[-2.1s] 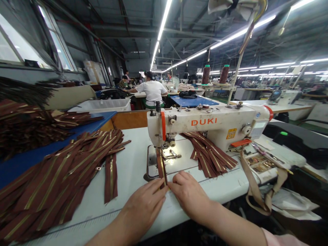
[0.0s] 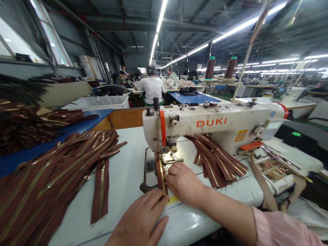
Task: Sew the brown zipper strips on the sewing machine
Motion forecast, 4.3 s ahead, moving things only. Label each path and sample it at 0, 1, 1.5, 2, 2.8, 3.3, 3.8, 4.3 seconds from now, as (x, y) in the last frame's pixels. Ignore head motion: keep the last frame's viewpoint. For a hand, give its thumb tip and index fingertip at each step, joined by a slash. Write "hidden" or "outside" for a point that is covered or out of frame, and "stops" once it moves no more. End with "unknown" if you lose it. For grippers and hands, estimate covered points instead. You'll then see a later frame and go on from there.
brown zipper strip with gold teeth: (161, 176) (160, 162) (160, 158) (160, 160) (153, 178) (151, 186) (130, 215) (109, 222)
left hand: (163, 218)/(170, 199) (163, 187)/(167, 176) (162, 180)/(162, 168) (160, 171)/(161, 166) (140, 192)/(153, 185) (153, 191)/(156, 196) (114, 220)/(120, 224) (87, 228)/(101, 208)
right hand: (166, 182)/(169, 185) (165, 171)/(166, 173) (165, 171)/(166, 172) (167, 169)/(169, 173) (167, 170)/(167, 175) (167, 195)/(164, 191) (169, 214)/(168, 209) (150, 201)/(149, 194)

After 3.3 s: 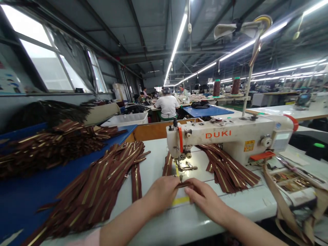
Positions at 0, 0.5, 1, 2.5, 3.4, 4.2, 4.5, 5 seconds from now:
brown zipper strip with gold teeth: (173, 182) (163, 194) (148, 201) (145, 201) (147, 200) (146, 199) (145, 200) (141, 202)
left hand: (174, 187)/(177, 191) (152, 196)/(156, 200) (137, 201)/(143, 191) (174, 183)/(179, 187) (172, 183)/(177, 184) (170, 188)/(179, 184) (173, 187)/(180, 184) (174, 189)/(180, 189)
right hand: (185, 188)/(183, 187) (188, 191)/(186, 193) (174, 190)/(172, 188) (186, 178)/(180, 176) (182, 179)/(181, 182) stops

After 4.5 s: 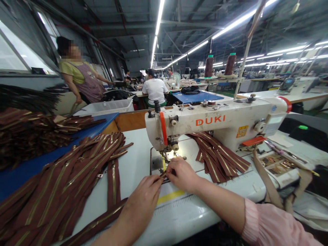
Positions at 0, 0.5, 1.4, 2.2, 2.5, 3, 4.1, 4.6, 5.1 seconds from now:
brown zipper strip with gold teeth: (121, 208) (116, 210) (166, 212) (168, 207) (170, 206) (172, 202) (172, 203) (172, 203) (173, 206)
left hand: (158, 186)/(166, 181) (158, 188)/(166, 186) (163, 188)/(174, 183) (161, 182)/(170, 174) (162, 178)/(169, 170) (163, 174)/(170, 167) (164, 173)/(170, 168) (164, 173)/(170, 167) (176, 219)/(184, 205)
right hand: (169, 174)/(168, 177) (169, 174)/(168, 176) (171, 170)/(169, 174) (173, 171)/(172, 174) (170, 177)/(170, 179) (171, 174)/(171, 177) (172, 174)/(171, 174) (172, 173)/(170, 173) (181, 191)/(177, 197)

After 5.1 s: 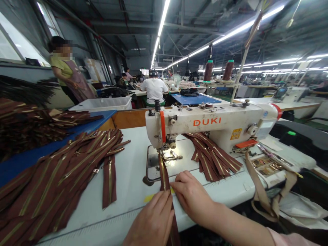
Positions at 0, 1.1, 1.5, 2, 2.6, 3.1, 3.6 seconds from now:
brown zipper strip with gold teeth: (168, 202) (168, 205) (167, 204) (167, 205) (167, 204) (166, 197) (162, 189)
left hand: (170, 213)/(178, 201) (167, 209)/(177, 202) (163, 187)/(170, 185) (162, 188)/(171, 185) (160, 189)/(170, 184) (160, 182)/(168, 176) (161, 174)/(165, 167)
right hand: (175, 188)/(171, 194) (171, 196)/(169, 195) (171, 196)/(170, 193) (172, 192)/(170, 192) (172, 194)/(171, 192) (170, 184)/(170, 184) (167, 169)/(165, 168)

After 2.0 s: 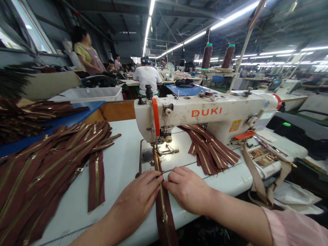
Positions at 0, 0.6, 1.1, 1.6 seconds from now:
brown zipper strip with gold teeth: (163, 203) (163, 202) (161, 195) (157, 185)
left hand: (156, 186)/(166, 182) (155, 187)/(165, 180) (154, 179)/(163, 172) (155, 170)/(160, 162)
right hand: (168, 189)/(166, 189) (168, 190)/(166, 189) (165, 181)/(165, 180) (162, 164)/(160, 163)

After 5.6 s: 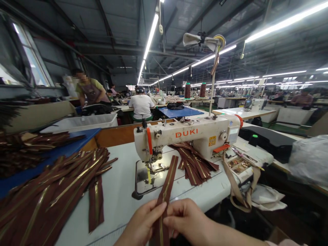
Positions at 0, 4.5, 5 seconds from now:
brown zipper strip with gold teeth: (163, 202) (163, 209) (172, 219)
right hand: (162, 218)/(168, 229) (163, 211)/(160, 220) (166, 198)/(167, 212)

